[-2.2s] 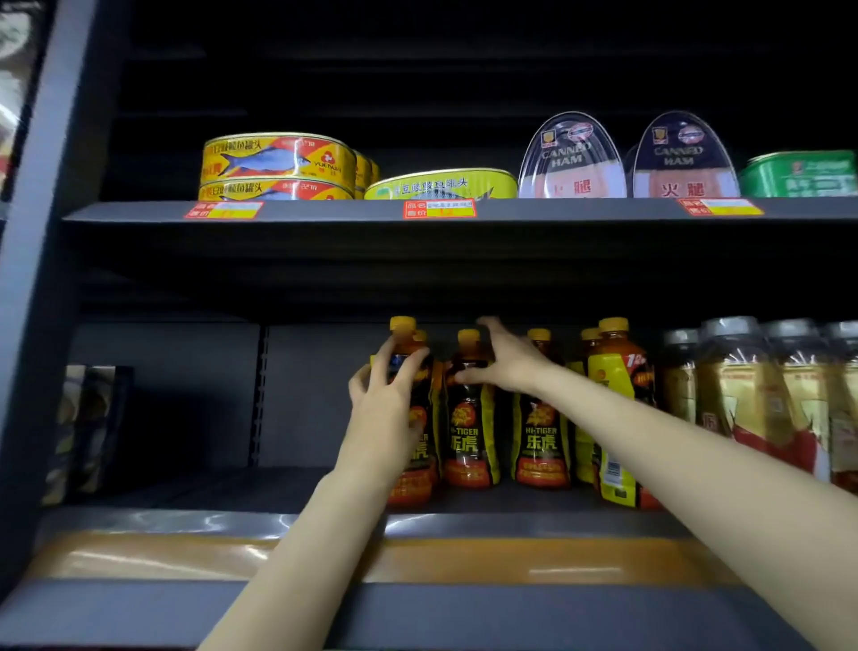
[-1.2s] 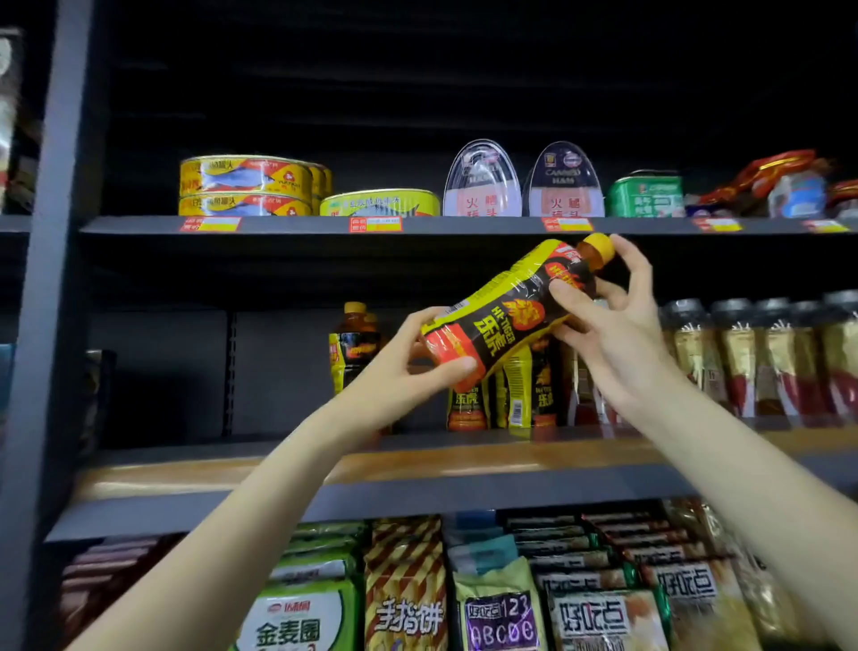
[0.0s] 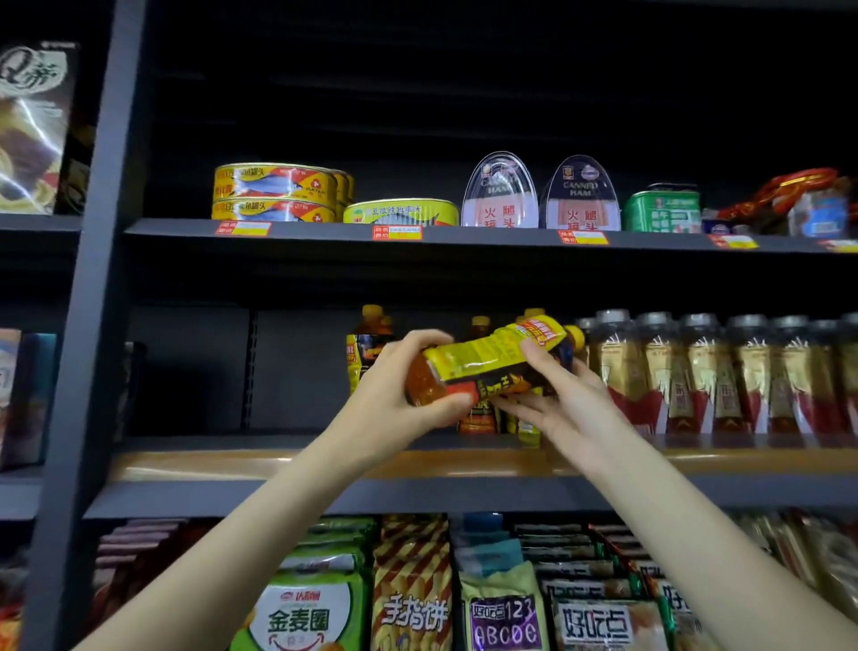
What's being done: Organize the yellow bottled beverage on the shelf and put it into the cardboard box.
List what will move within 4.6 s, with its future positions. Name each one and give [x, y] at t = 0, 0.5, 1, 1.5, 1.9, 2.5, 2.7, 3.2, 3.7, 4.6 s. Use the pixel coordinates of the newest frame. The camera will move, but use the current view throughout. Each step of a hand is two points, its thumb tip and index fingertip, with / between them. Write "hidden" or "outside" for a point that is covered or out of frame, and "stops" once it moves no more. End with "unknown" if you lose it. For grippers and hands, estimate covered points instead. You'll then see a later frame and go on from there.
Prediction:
yellow-capped Hi-Tiger bottle with full wrap label: [491, 362] [535, 316] [498, 350] [495, 372] [488, 373] [486, 381] [485, 380] [484, 400] stops
yellow-capped Hi-Tiger bottle with full wrap label: [369, 353] [369, 353] [369, 353] [369, 353] [378, 370] [376, 372] [373, 373] [354, 368] [414, 361] [424, 318]
left hand: [474, 400]/[462, 337] [443, 395]/[445, 354] [497, 401]/[477, 320] [418, 377]/[426, 358] [392, 360]/[399, 333] [380, 368]/[374, 316] [380, 372]/[374, 314] [330, 342]/[318, 315] [414, 346]/[414, 332] [442, 364]/[417, 278]
right hand: [518, 347]/[522, 342] [503, 342]/[565, 243] [516, 326]/[514, 335] [474, 379]/[509, 302] [484, 380]/[482, 300] [474, 383]/[472, 321] [469, 380]/[470, 319] [346, 370]/[367, 304] [440, 341]/[490, 296] [491, 334]/[483, 337]

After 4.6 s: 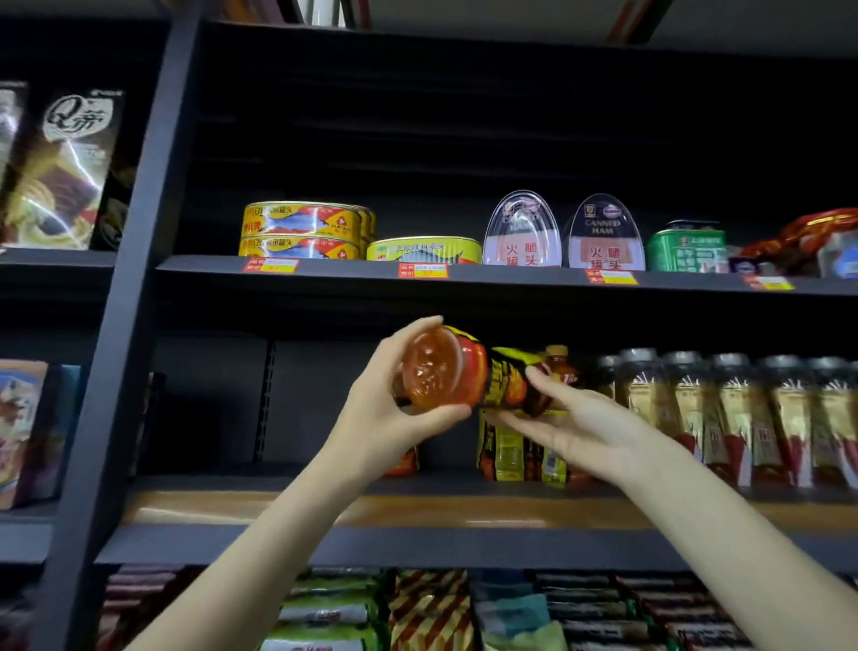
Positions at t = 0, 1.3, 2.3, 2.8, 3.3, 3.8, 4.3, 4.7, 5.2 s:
yellow-capped Hi-Tiger bottle with full wrap label: [472, 373] [518, 390] [477, 417] [462, 416] [454, 417] [465, 418] stops
left hand: [472, 409]/[446, 319] [482, 440]/[482, 403] [397, 417]/[401, 398] [375, 411]/[378, 402] [354, 400]/[357, 397] [361, 406]/[366, 405] stops
right hand: [519, 375]/[510, 377] [508, 408]/[561, 337] [466, 433]/[459, 351] [440, 422]/[446, 352] [406, 384]/[405, 347] [442, 413]/[436, 374] [533, 419]/[516, 354] [554, 435]/[537, 367] [492, 410]/[484, 360]

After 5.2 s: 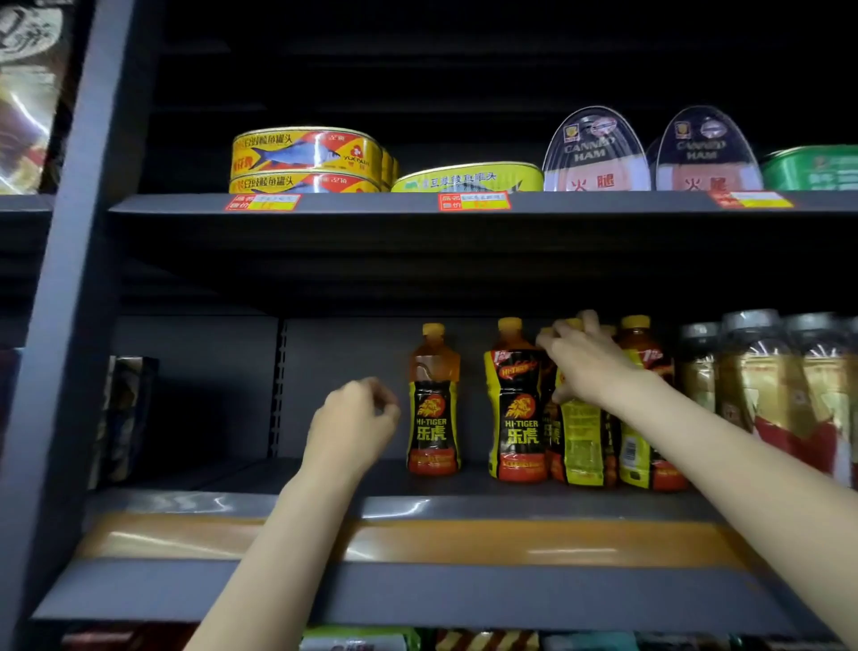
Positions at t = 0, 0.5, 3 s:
left hand: [388, 395]/[394, 397] [372, 387]/[376, 387] unknown
right hand: [551, 395]/[537, 333] [408, 382]/[416, 315] unknown

